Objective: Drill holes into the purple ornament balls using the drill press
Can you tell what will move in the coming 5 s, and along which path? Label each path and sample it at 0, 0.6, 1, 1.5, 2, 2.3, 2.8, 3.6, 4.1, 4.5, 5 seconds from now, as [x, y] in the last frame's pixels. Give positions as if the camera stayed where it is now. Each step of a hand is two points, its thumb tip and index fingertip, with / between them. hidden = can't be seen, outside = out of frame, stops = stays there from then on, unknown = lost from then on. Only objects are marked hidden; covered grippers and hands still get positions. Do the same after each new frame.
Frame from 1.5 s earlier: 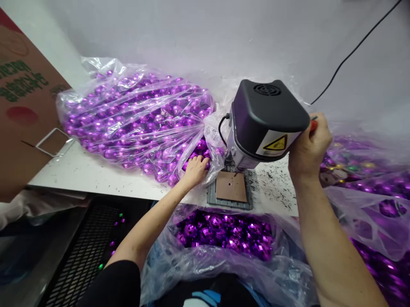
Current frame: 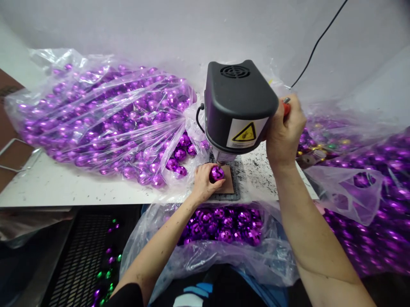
red-handled drill press lever: [286, 108] [289, 110] [285, 159] [272, 174] [269, 177] [269, 179] [291, 128] [284, 111] stops
purple ornament ball: [181, 172] [181, 172] [181, 172] [181, 172] [181, 172] [181, 172] [181, 172] [181, 170] [193, 173] [208, 175] [218, 175]
left hand: [214, 181]/[209, 169] [216, 182]/[212, 171] [217, 182]/[212, 172] [216, 182]/[212, 172] [216, 182]/[212, 172] [216, 182]/[212, 172] [217, 182]/[212, 170] [179, 174]/[177, 171] [185, 175]/[186, 167] [207, 182]/[200, 170] [216, 182]/[211, 169]
right hand: [273, 99]/[269, 118] [263, 103]/[266, 120] [261, 155]/[264, 157] [252, 168]/[252, 160] [249, 172]/[253, 164] [247, 173]/[249, 166] [273, 123]/[266, 129] [269, 95]/[268, 115] [273, 95]/[266, 113] [270, 96]/[268, 115] [269, 94]/[265, 113]

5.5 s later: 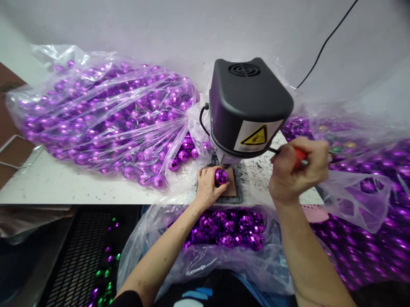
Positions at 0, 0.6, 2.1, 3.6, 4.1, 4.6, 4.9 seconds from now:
red-handled drill press lever: [299, 157] [281, 179] hidden [305, 123] [302, 124] [303, 119] [303, 117]
left hand: [218, 183]/[214, 172] [219, 184]/[214, 172] [189, 177]/[190, 167] [200, 188]/[202, 174] [207, 196]/[203, 179] [198, 180]/[203, 180] [204, 181]/[205, 180]
right hand: [276, 147]/[274, 151] [258, 174]/[263, 168] unknown

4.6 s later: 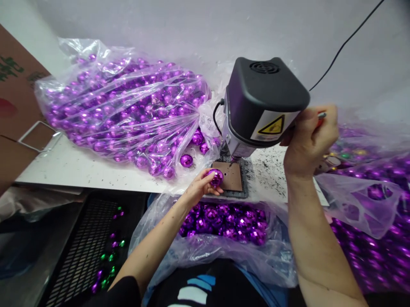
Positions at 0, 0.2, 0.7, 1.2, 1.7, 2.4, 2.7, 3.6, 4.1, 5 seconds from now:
red-handled drill press lever: [316, 115] [317, 113] [313, 107] [315, 107] [315, 130] [287, 173] [283, 177] [302, 153] [317, 133] [317, 123]
purple ornament ball: [215, 178] [219, 178] [222, 172] [229, 173] [228, 172] [228, 172] [228, 173] [230, 205] hidden hidden
purple ornament ball: [186, 160] [186, 160] [186, 160] [186, 160] [186, 160] [186, 160] [186, 160] [186, 160] [191, 160] [220, 175]
left hand: [207, 173]/[211, 174] [213, 174]/[212, 174] [220, 178]/[216, 163] [227, 179]/[222, 166] [225, 179]/[222, 167] [226, 179]/[221, 168] [226, 179]/[221, 168] [230, 215]/[226, 192] [186, 164]/[184, 154] [218, 180]/[213, 171]

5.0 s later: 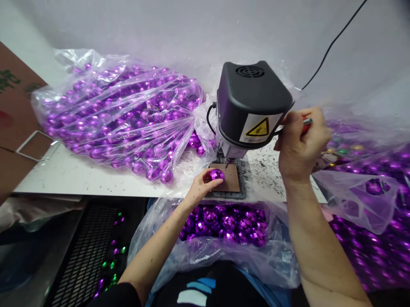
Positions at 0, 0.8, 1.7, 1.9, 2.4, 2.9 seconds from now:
red-handled drill press lever: [304, 123] [303, 125] [304, 118] [297, 150] [280, 172] [277, 175]
purple ornament ball: [217, 177] [221, 171] [224, 173] stops
left hand: [215, 181]/[210, 173] [217, 179]/[212, 165] [222, 179]/[218, 167] stops
right hand: [285, 113]/[276, 126] [284, 112]/[278, 125] [285, 104]/[277, 121] [276, 146]/[272, 146] [259, 171]/[262, 164] [253, 174]/[256, 166]

